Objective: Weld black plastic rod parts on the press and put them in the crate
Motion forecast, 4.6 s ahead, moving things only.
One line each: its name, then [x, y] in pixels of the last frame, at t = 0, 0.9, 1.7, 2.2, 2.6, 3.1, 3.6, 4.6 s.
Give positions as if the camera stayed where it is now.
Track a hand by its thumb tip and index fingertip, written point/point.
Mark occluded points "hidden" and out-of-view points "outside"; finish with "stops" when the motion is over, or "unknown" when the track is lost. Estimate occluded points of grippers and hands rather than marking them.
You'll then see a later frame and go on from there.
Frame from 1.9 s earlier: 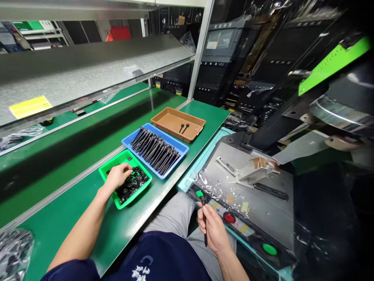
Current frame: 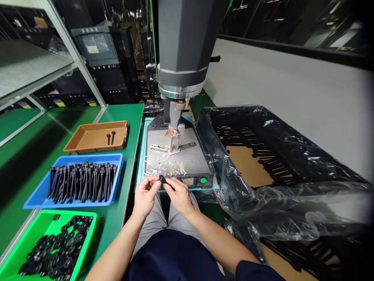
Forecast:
black plastic rod: [165, 182] [175, 138] stops
round black plastic cap: [162, 179] [176, 130] stops
clear plastic film: [164, 168] [164, 168] [164, 168] [164, 168] [169, 166] [168, 162] [176, 140] [181, 137]
left hand: [160, 183]/[158, 179] [175, 131]/[174, 130] [175, 131]/[175, 132] [169, 129]/[170, 124] [148, 157]/[146, 151] [144, 151]/[142, 152] [154, 120]/[151, 123] [162, 121]/[157, 123]
right hand: [166, 184]/[160, 180] [192, 184]/[190, 179] [192, 189]/[188, 184] [190, 183]/[187, 178] [194, 152]/[191, 148] [197, 150]/[195, 152] [210, 136]/[211, 137] [210, 145]/[207, 139]

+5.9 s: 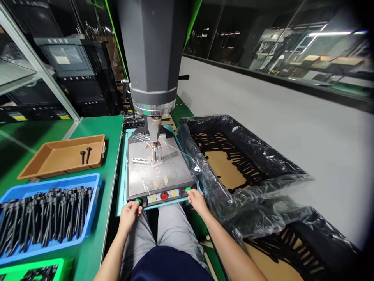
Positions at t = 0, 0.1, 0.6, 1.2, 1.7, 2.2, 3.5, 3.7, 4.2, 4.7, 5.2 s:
clear plastic film: [157, 158] [157, 158] [157, 158] [157, 158] [157, 158] [156, 167] [165, 214] [154, 200] [155, 193] [153, 190] [151, 189]
left hand: [140, 200]/[140, 207] [140, 201]/[139, 208] [141, 204]/[140, 211] [141, 203]/[141, 207] [151, 205]/[152, 207] [150, 194]/[157, 196] [143, 242]/[144, 243] [142, 211]/[144, 210] [141, 183]/[142, 180] [141, 183]/[137, 171] [142, 181]/[141, 171]
right hand: [188, 190]/[189, 196] [188, 190]/[189, 196] [189, 199]/[189, 205] [193, 185]/[197, 183] [178, 204]/[179, 204] [187, 218]/[187, 217] [200, 219]/[203, 217] [182, 207]/[182, 205] [172, 182]/[172, 179] [172, 180]/[172, 178] [160, 179]/[154, 179]

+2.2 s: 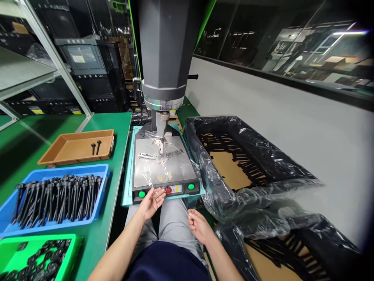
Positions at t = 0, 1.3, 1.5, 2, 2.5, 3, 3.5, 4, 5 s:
clear plastic film: [162, 162] [167, 206] [158, 191] [159, 186] [158, 184] [155, 182] [156, 183] [157, 183] [159, 184]
left hand: [154, 187]/[161, 189] [146, 230]/[147, 231] [147, 201]/[148, 200] [146, 176]/[148, 174] [146, 176]/[143, 165] [147, 174]/[147, 166] [152, 175]/[154, 169] [151, 175]/[147, 164] [152, 176]/[152, 167]
right hand: [189, 213]/[190, 212] [202, 215]/[205, 215] [185, 202]/[184, 200] [176, 178]/[176, 175] [176, 176]/[176, 174] [164, 174]/[159, 174] [162, 171]/[158, 168] [163, 170]/[167, 162] [167, 171]/[169, 163]

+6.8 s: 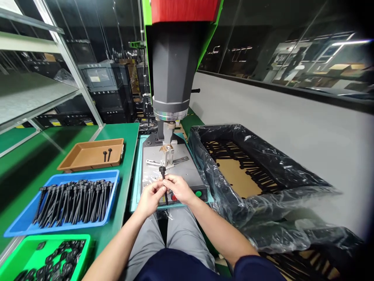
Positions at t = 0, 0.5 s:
black plastic rod: [165, 185] [155, 191]
round black plastic cap: [162, 169] [154, 178]
left hand: [167, 187]/[169, 188] [156, 200]/[157, 202]
right hand: [163, 181]/[163, 186] [152, 193]/[156, 190]

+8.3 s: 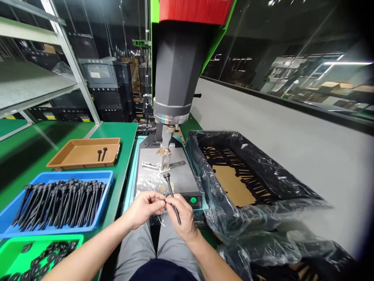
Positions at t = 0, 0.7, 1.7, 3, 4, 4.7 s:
clear plastic film: [157, 187] [157, 187] [157, 187] [157, 187] [158, 188] [163, 183]
black plastic rod: [173, 198] [166, 198] [164, 207] [165, 157] stops
round black plastic cap: [164, 201] [151, 181] [158, 189] [166, 149] stops
left hand: [166, 201]/[167, 200] [152, 185]/[152, 179] [158, 192]/[161, 185] [128, 228]/[133, 221] [138, 184]/[139, 182] [140, 178]/[137, 177]
right hand: [169, 205]/[164, 202] [171, 203]/[166, 197] [164, 198]/[160, 192] [164, 152]/[164, 147] [182, 172]/[180, 169] [189, 172]/[188, 174]

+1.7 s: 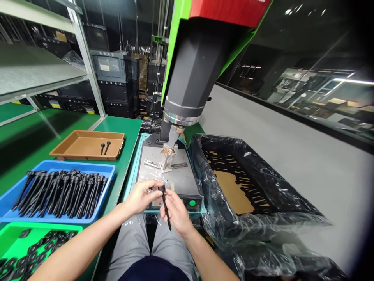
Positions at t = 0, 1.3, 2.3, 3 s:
clear plastic film: [162, 197] [162, 197] [159, 187] [164, 183]
black plastic rod: [165, 207] [168, 157] stops
round black plastic cap: [161, 188] [170, 149] stops
left hand: [162, 192]/[164, 185] [128, 224]/[133, 218] [140, 181]/[141, 179] [142, 176]/[139, 174]
right hand: [167, 198]/[162, 191] [168, 152]/[168, 147] [183, 174]/[181, 171] [192, 174]/[190, 176]

